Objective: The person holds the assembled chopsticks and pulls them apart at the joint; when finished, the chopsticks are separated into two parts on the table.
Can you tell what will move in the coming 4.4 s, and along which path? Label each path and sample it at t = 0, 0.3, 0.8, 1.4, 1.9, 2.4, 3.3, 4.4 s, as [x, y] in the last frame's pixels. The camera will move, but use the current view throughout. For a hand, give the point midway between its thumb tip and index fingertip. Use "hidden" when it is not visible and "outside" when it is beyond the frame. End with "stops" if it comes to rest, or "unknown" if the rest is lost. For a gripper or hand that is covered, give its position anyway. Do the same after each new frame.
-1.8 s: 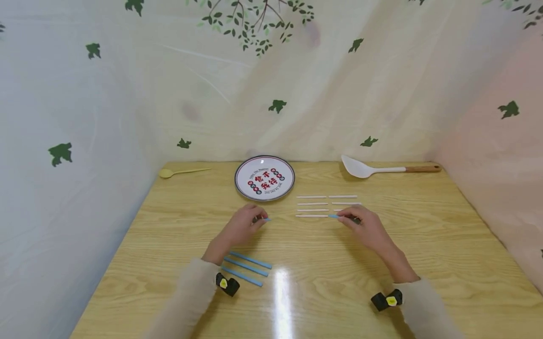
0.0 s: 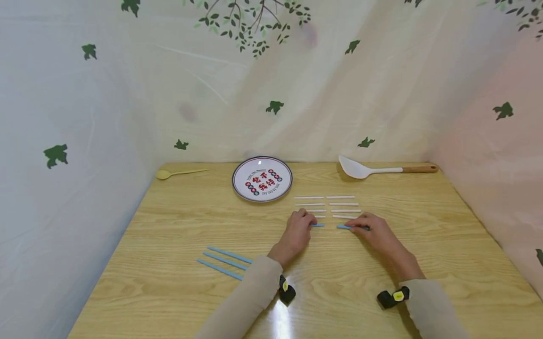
blue chopstick tip half: [222, 251] [222, 251] [222, 251] [222, 251] [222, 251] [222, 256] [229, 249] [266, 226]
blue chopstick handle half: [245, 260] [245, 260] [245, 260] [245, 260] [245, 260] [251, 265] [258, 256] [285, 228]
left hand: [314, 224] [314, 223] [314, 221] [263, 225] [228, 243] [227, 252] [231, 244] [273, 226]
right hand: [349, 227] [348, 226] [348, 224] [326, 221] [279, 243] [262, 268] [268, 257] [284, 228]

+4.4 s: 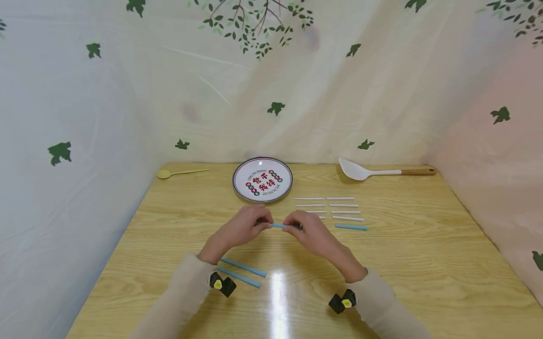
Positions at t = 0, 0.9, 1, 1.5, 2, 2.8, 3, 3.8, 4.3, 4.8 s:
blue chopstick tip half: [269, 224] [227, 210] [225, 212] [278, 226] [309, 236] [317, 234] stops
blue chopstick handle half: [287, 227] [349, 215] [357, 216] [363, 231] [355, 237] [357, 237] stops
left hand: [273, 226] [230, 212] [231, 213] [281, 226] [310, 234] [315, 231] [316, 231] [284, 227] [237, 240] [231, 257]
right hand: [284, 228] [342, 218] [351, 218] [356, 229] [353, 237] [350, 237] [350, 236] [344, 231] [297, 237] [263, 268]

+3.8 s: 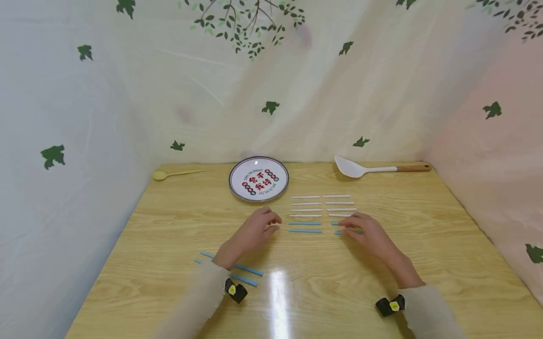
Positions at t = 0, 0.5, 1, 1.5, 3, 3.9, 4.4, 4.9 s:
blue chopstick tip half: [209, 255] [209, 255] [228, 259] [233, 251] hidden [290, 237] [307, 243] [312, 242]
blue chopstick handle half: [249, 269] [249, 269] [251, 270] [259, 259] [320, 221] [350, 237] [355, 244] [355, 243]
left hand: [281, 225] [234, 239] [228, 257] [235, 250] unknown
right hand: [340, 229] [293, 235] [259, 267] [263, 258] [314, 223] [348, 237] [354, 244] [353, 244]

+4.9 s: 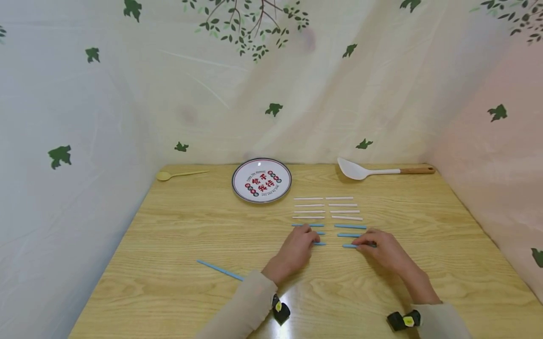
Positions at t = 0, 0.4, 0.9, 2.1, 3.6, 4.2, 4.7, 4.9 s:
blue chopstick tip half: [315, 244] [315, 243] [316, 244] [300, 246] stops
blue chopstick tip half: [212, 266] [212, 266] [212, 266] [212, 266] [230, 254] [264, 233] [275, 235] [277, 235]
blue chopstick handle half: [236, 276] [236, 276] [236, 276] [236, 276] [247, 260] [276, 236] [292, 239] [294, 239]
left hand: [316, 240] [316, 240] [317, 241] [224, 247] [235, 254] [270, 234] [280, 235] [282, 235]
right hand: [356, 246] [356, 245] [355, 245] [278, 256] [257, 256] [281, 234] [293, 236] [294, 237]

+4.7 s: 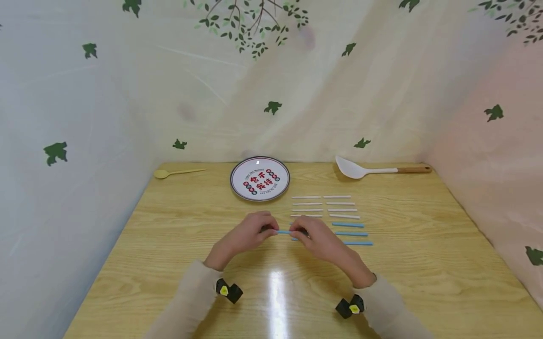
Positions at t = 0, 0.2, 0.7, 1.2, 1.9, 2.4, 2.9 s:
blue chopstick tip half: [274, 232] [276, 232] [279, 234] [282, 234] [267, 234] [258, 234] [307, 254]
blue chopstick handle half: [294, 233] [296, 233] [302, 235] [308, 236] [331, 226] [370, 244] [353, 256]
right hand: [291, 234] [293, 235] [300, 237] [304, 237] [331, 229] [364, 243] [355, 256]

